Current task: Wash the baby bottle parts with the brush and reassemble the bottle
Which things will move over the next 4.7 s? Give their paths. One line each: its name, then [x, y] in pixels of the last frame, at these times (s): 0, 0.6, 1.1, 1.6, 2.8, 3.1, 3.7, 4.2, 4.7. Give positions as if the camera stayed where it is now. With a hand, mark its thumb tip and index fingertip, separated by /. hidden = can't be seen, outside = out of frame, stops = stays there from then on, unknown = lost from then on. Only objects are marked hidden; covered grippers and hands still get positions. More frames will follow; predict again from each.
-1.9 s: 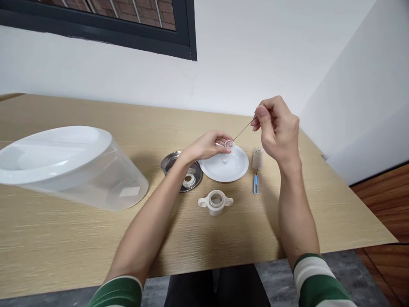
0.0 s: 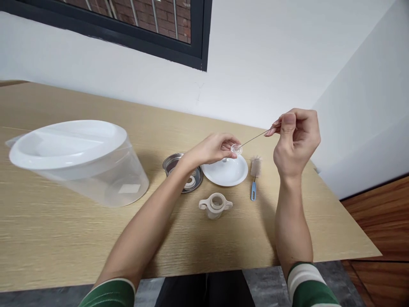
clear straw insert with weighted tip: [235, 150] [238, 143] [230, 146] [195, 159] [192, 170] stops
thin wire straw brush: [255, 138] [245, 137] [244, 137] [251, 137] [253, 133] [212, 149] [230, 161] [226, 169] [226, 169]
left hand: [238, 158]/[241, 147] [243, 151]/[246, 138] [234, 156]/[236, 145] [205, 153]/[200, 152] [197, 136]/[190, 145] [209, 122]/[205, 132] [202, 132]/[193, 142] [196, 115]/[193, 129] [234, 156]/[241, 154]
right hand: [294, 118]/[280, 118] [258, 123]/[253, 129] [261, 121]/[254, 127] [329, 110]/[312, 119] [279, 112]/[275, 119] [224, 133]/[224, 137] [244, 146]/[243, 150] [255, 141]/[257, 152] [264, 171]/[266, 179]

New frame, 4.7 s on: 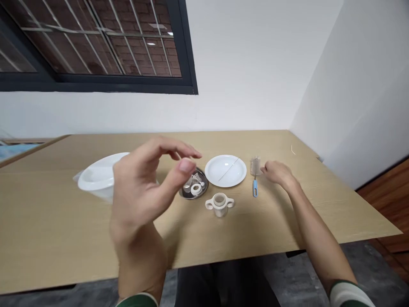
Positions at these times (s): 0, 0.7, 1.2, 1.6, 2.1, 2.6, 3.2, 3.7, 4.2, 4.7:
bottle brush with blue handle: [255, 177] [263, 174] [283, 164] [246, 162] [222, 167] [215, 172] [215, 179] [211, 183] [211, 183] [194, 179]
baby bottle with two handles: [220, 205] [222, 202] [223, 199] [230, 199] [223, 195] [222, 197] [226, 203] [223, 200] stops
left hand: [196, 157]/[199, 155] [231, 215]/[225, 192] [232, 204]/[228, 193] [237, 204]/[233, 192] [230, 200]/[225, 190] [228, 200]/[224, 191] [231, 208]/[228, 195] stops
right hand: [260, 167]/[265, 174] [262, 177]/[262, 187] [311, 160]/[311, 164] [285, 106]/[275, 123] [250, 114]/[254, 143] [240, 129]/[241, 151] [228, 131]/[236, 153] [229, 146]/[235, 162] [206, 150]/[222, 165] [220, 138]/[240, 156]

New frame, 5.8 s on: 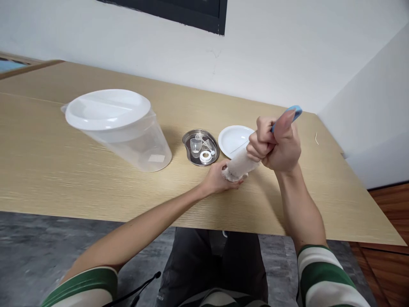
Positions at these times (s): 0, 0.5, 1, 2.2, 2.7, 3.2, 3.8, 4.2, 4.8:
clear straw insert with weighted tip: [208, 146] [208, 146] [208, 146] [208, 146] [208, 146] [208, 146] [208, 146] [205, 144] [206, 133]
bottle brush with blue handle: [250, 155] [256, 158] [242, 162] [246, 142] [288, 158] [273, 165] stops
left hand: [242, 182]/[236, 170] [242, 182]/[236, 170] [242, 182]/[238, 168] [244, 184]/[240, 172] [246, 186]/[242, 169] [244, 193]/[242, 169] [200, 137]/[201, 136] [201, 136]/[196, 138] [212, 131]/[203, 124]
right hand: [294, 106]/[277, 141] [262, 106]/[263, 141] [235, 122]/[243, 144] [387, 47]/[338, 115] [308, 130]/[309, 135] [281, 150]/[284, 151] [291, 152]/[298, 150] [290, 152]/[295, 150] [289, 152]/[293, 150]

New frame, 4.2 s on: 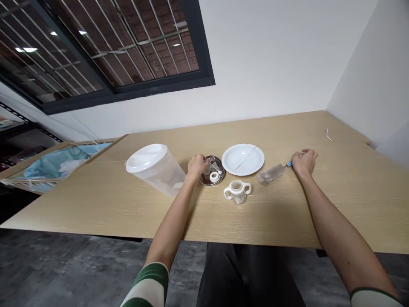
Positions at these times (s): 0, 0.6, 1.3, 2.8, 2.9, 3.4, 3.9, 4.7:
clear straw insert with weighted tip: [215, 165] [208, 157] [223, 165] [238, 185] stops
clear silicone nipple: hidden hidden hidden hidden hidden hidden [215, 161] [204, 156]
left hand: [210, 160]/[207, 163] [210, 155]/[204, 151] [225, 175]/[215, 160] [209, 156]/[210, 158] [212, 159]/[213, 160] [216, 162]/[218, 163] [214, 158]/[216, 159] [208, 159]/[206, 158]
right hand: [297, 154]/[302, 152] [297, 155]/[301, 152] [296, 155]/[300, 152] [298, 154]/[301, 153] [298, 154]/[301, 153] [297, 155]/[300, 153] [302, 152]/[305, 150] [206, 161]/[201, 155]

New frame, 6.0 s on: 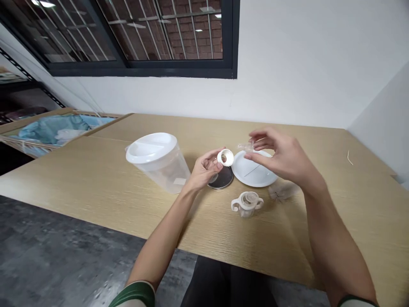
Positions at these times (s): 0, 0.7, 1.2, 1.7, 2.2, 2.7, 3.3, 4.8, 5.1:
white screw collar ring: [226, 158] [229, 159] [231, 155] [228, 161] [228, 162] [232, 161] [233, 160] [253, 196] [249, 197]
clear silicone nipple: [247, 148] [231, 158] [232, 155] [229, 161] [229, 163] [232, 162] [234, 159] [256, 193] [253, 194]
left hand: [224, 166]/[225, 150] [226, 166]/[230, 155] [226, 161]/[228, 150] [230, 161]/[231, 156] [230, 163]/[229, 160] [233, 163]/[232, 157] [233, 167]/[229, 153] [252, 217]/[259, 180] [252, 216]/[258, 181]
right hand: [246, 157]/[248, 140] [229, 170]/[225, 156] [233, 158]/[231, 151] [229, 163]/[235, 161] [229, 161]/[235, 162] [232, 159]/[237, 159] [238, 163]/[235, 157] [254, 203]/[246, 193] [257, 204]/[240, 196]

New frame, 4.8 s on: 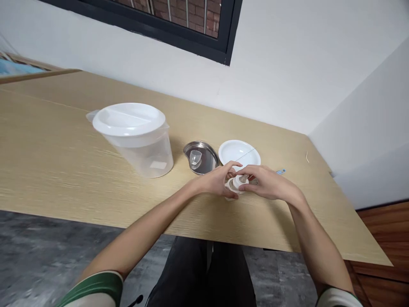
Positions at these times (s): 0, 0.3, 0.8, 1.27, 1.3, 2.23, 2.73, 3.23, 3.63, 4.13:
left hand: [237, 200]/[245, 168] [236, 199]/[244, 169] [236, 199]/[243, 171] [237, 199]/[243, 170] [237, 199]/[243, 170] [237, 197]/[242, 175] stops
right hand: [240, 187]/[233, 178] [243, 188]/[228, 181] [244, 183]/[233, 175] [243, 188]/[231, 182] [243, 188]/[230, 182] [239, 190]/[230, 184] [243, 185]/[231, 190] [233, 194]/[234, 180] [223, 182]/[248, 187] [237, 192]/[233, 182]

